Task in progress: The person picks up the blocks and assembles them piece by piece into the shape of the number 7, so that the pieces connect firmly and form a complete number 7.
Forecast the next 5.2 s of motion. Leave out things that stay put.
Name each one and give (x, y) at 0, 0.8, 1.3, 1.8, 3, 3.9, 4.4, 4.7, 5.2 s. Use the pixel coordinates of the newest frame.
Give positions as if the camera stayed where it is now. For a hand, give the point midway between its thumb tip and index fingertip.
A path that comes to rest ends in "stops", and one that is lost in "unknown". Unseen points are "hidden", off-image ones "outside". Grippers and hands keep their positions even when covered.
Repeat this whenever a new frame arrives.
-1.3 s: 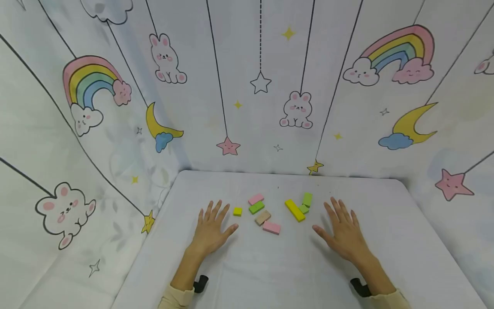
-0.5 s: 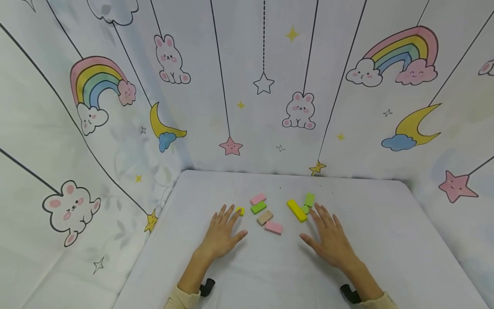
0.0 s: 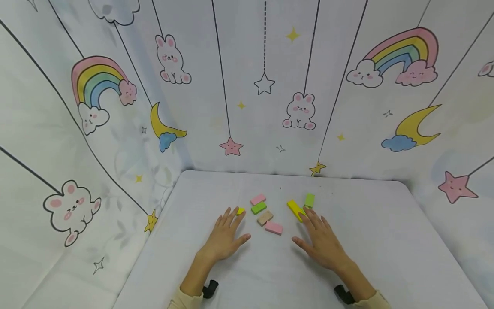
pink rectangular block: (274, 227) (274, 227) (274, 227) (273, 228) (277, 238) (280, 245) (281, 249) (282, 252) (283, 255)
left hand: (248, 225) (254, 234) (259, 244) (260, 250) stops
right hand: (298, 228) (286, 234) (283, 235) (282, 233) (284, 237) (287, 242) (288, 245) stops

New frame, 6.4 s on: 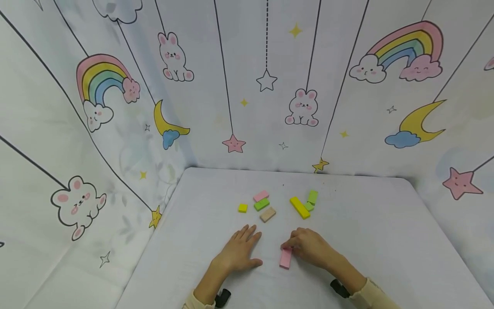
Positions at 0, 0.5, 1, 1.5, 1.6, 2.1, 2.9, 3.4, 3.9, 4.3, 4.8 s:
right hand: (289, 251) (289, 253) (290, 248) (287, 231) (286, 229) (283, 219) (275, 212) (273, 211) (273, 212) (275, 213) (280, 215)

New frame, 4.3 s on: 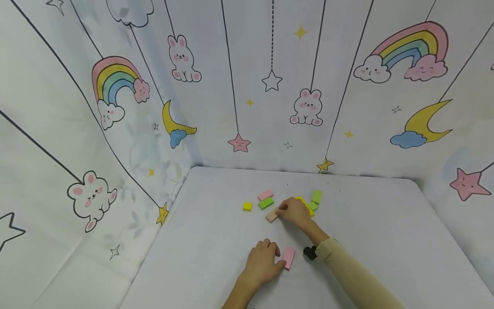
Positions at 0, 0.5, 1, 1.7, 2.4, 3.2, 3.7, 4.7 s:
natural wood block: (273, 215) (277, 218) (283, 220) (289, 221) (294, 224) (295, 229) (295, 234) (294, 238)
right hand: (280, 212) (284, 214) (289, 216) (296, 218) (298, 220) (298, 225) (298, 229) (297, 233)

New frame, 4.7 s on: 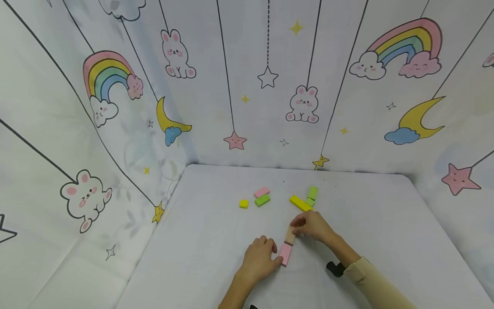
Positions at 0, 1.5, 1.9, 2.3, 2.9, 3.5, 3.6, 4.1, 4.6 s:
pink rectangular block: (286, 254) (286, 255) (285, 257) (285, 260) (283, 264) stops
natural wood block: (290, 235) (290, 238) (290, 239) (289, 242) stops
right hand: (294, 230) (293, 234) (293, 235) (292, 236) (290, 240) (290, 241) (290, 241) (290, 241) (291, 236)

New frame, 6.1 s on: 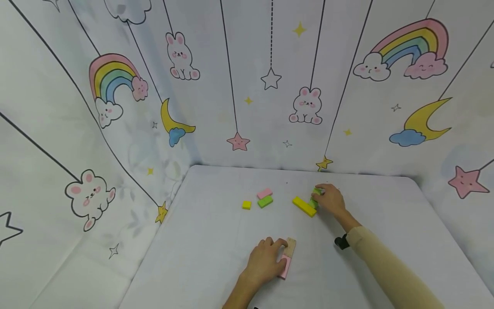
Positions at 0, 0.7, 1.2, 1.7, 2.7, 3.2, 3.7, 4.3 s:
green rectangular block: (316, 193) (317, 193) (318, 192) (321, 194) (326, 198) (326, 203) (325, 208) (323, 211)
right hand: (317, 192) (318, 192) (320, 192) (323, 192) (329, 196) (329, 201) (328, 205) (326, 208)

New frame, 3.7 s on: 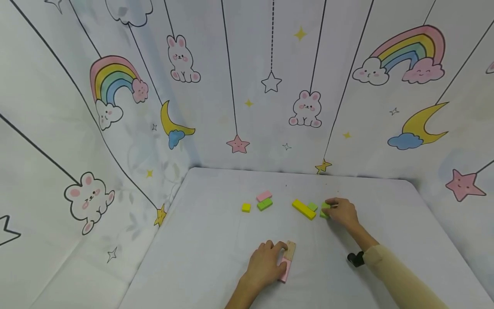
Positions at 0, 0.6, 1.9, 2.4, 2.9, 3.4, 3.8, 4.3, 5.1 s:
green rectangular block: (325, 210) (323, 213) (319, 221) (318, 224) (314, 227) (310, 229) (308, 229) (304, 231) (299, 231)
right hand: (327, 208) (325, 211) (321, 219) (320, 221) (316, 225) (313, 226) (310, 227) (306, 227) (300, 229)

